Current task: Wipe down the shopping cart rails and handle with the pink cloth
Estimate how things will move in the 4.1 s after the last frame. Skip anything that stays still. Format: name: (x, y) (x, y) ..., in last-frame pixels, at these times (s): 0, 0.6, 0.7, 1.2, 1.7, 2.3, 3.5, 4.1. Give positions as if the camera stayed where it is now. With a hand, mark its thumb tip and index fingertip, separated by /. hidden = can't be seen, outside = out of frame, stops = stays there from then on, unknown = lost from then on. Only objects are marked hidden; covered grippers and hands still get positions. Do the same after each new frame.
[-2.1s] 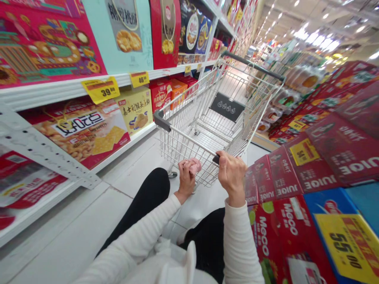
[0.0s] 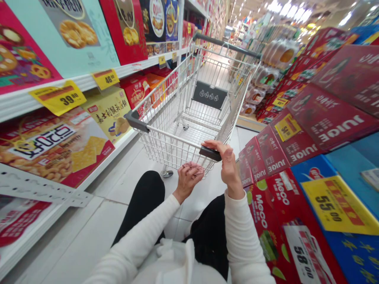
pink cloth: (193, 170) (191, 172) (193, 170) (198, 169) (192, 163) (188, 167) (178, 167) (170, 166)
wire shopping cart: (194, 113) (196, 111) (196, 113) (199, 111) (202, 111) (205, 111) stops
left hand: (202, 175)/(206, 176) (197, 176)/(201, 178) (199, 174)/(204, 175) (202, 174)/(207, 174) (197, 169)/(199, 169) (192, 172)/(196, 172) (183, 170)/(185, 170) (175, 168)/(177, 167)
right hand: (232, 151)/(204, 145) (223, 167)/(210, 151) (221, 176)/(220, 158) (212, 174)/(210, 161) (214, 173)/(212, 162) (220, 174)/(216, 165) (197, 175)/(196, 160) (201, 172)/(200, 160)

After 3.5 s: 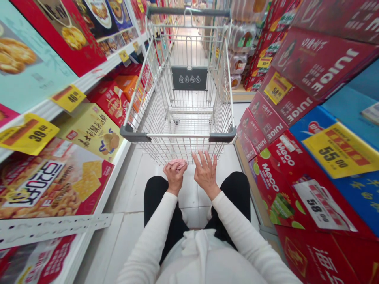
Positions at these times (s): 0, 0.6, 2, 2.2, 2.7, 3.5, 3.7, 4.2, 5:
pink cloth: (178, 165) (170, 166) (170, 147) (171, 134) (163, 135) (177, 144) (163, 142) (169, 141) (193, 136)
wire shopping cart: (186, 99) (188, 99) (191, 90) (190, 87) (190, 88) stops
left hand: (184, 166)/(186, 165) (175, 167)/(178, 165) (175, 146)/(178, 145) (176, 137)/(177, 137) (169, 138)/(168, 138) (181, 148)/(178, 141) (169, 144)/(160, 137) (179, 144)/(171, 137) (193, 139)/(189, 133)
right hand: (198, 166)/(192, 153) (202, 162)/(197, 152) (202, 147)/(198, 131) (203, 145)/(199, 129) (203, 144)/(199, 130) (204, 146)/(198, 130) (202, 146)/(198, 130) (212, 144)/(201, 132) (210, 145)/(201, 133)

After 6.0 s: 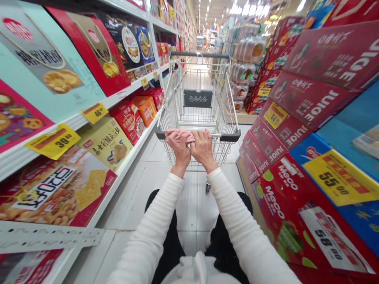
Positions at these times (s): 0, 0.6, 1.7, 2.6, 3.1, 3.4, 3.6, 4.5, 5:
pink cloth: (180, 136) (178, 125) (196, 118) (219, 115) (194, 108) (228, 120) (221, 129) (214, 144) (213, 148)
wire shopping cart: (198, 113) (201, 112) (194, 113) (188, 112) (185, 111) (184, 112) (183, 113) (179, 114) (178, 113)
left hand: (181, 139)/(182, 133) (178, 133)/(185, 126) (194, 126)/(204, 119) (222, 121)/(229, 120) (197, 115)/(205, 112) (226, 129)/(238, 125) (224, 135)/(232, 131) (216, 147)/(222, 145) (215, 150)/(221, 148)
right hand: (193, 140)/(189, 132) (222, 132)/(216, 136) (231, 136)/(229, 143) (246, 123)/(240, 129) (246, 120)/(240, 128) (245, 121)/(239, 129) (245, 123)/(239, 130) (236, 128)/(232, 132) (232, 130)/(229, 133)

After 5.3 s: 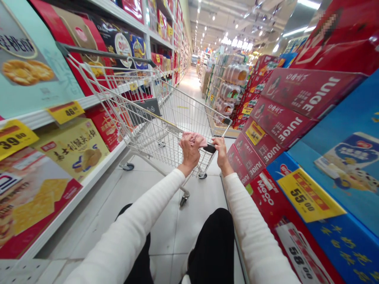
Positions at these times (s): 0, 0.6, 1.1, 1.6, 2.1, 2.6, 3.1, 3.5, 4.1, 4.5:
pink cloth: (194, 140) (180, 134) (185, 144) (196, 152) (194, 153) (173, 141) (170, 143) (193, 159) (197, 156) (191, 138)
wire shopping cart: (163, 125) (163, 124) (157, 125) (151, 125) (150, 124) (154, 125) (153, 125) (154, 127) (154, 129) (153, 130)
left hand: (197, 147)/(201, 142) (183, 140)/(182, 132) (186, 146)/(186, 139) (195, 156)/(199, 148) (192, 155)/(194, 147) (177, 146)/(175, 137) (178, 147)/(175, 138) (194, 161)/(197, 156) (201, 157)/(204, 154) (193, 145)/(200, 140)
right hand: (216, 145)/(212, 149) (213, 146)/(210, 149) (208, 147)/(206, 149) (213, 144)/(209, 148) (205, 144)/(201, 146) (207, 144)/(203, 147) (209, 146)/(203, 148) (211, 148)/(205, 150) (216, 148)/(209, 151) (221, 149)/(213, 152)

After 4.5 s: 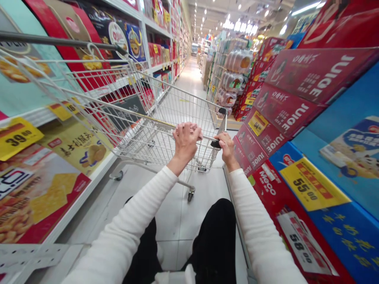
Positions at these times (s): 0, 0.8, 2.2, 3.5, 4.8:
pink cloth: (189, 130) (176, 128) (175, 130) (178, 133) (153, 137)
wire shopping cart: (150, 122) (143, 124) (144, 127) (142, 127) (147, 126)
left hand: (192, 137)/(199, 131) (175, 136)/(183, 127) (181, 135)/(186, 130) (186, 137)/(189, 131) (160, 141)/(155, 131)
right hand: (221, 140)/(213, 143) (219, 142)/(213, 140) (205, 142)/(200, 133) (199, 146)/(199, 133) (220, 152)/(216, 137)

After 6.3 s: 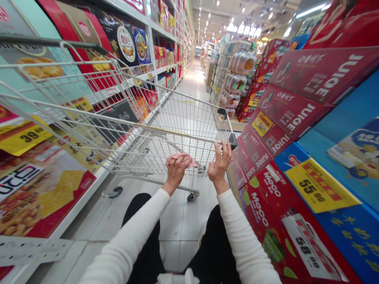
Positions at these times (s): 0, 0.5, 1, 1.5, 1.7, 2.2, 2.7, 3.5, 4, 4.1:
pink cloth: (182, 160) (181, 162) (183, 165) (184, 166) (184, 172) (182, 176) (169, 172) (160, 164) (159, 161) (167, 160)
wire shopping cart: (148, 129) (148, 129) (152, 130) stops
left hand: (183, 163)/(190, 160) (186, 164)/(191, 160) (187, 169)/(192, 164) (184, 168)/(189, 165) (184, 173)/(189, 170) (185, 180)/(190, 177) (173, 172)/(175, 170) (165, 167)/(162, 159) (166, 163)/(162, 156) (172, 163)/(169, 156)
right hand: (211, 164)/(213, 144) (199, 173)/(197, 158) (199, 174)/(198, 160) (201, 173)/(198, 161) (201, 173)/(198, 160) (196, 171)/(198, 161) (202, 174)/(198, 160) stops

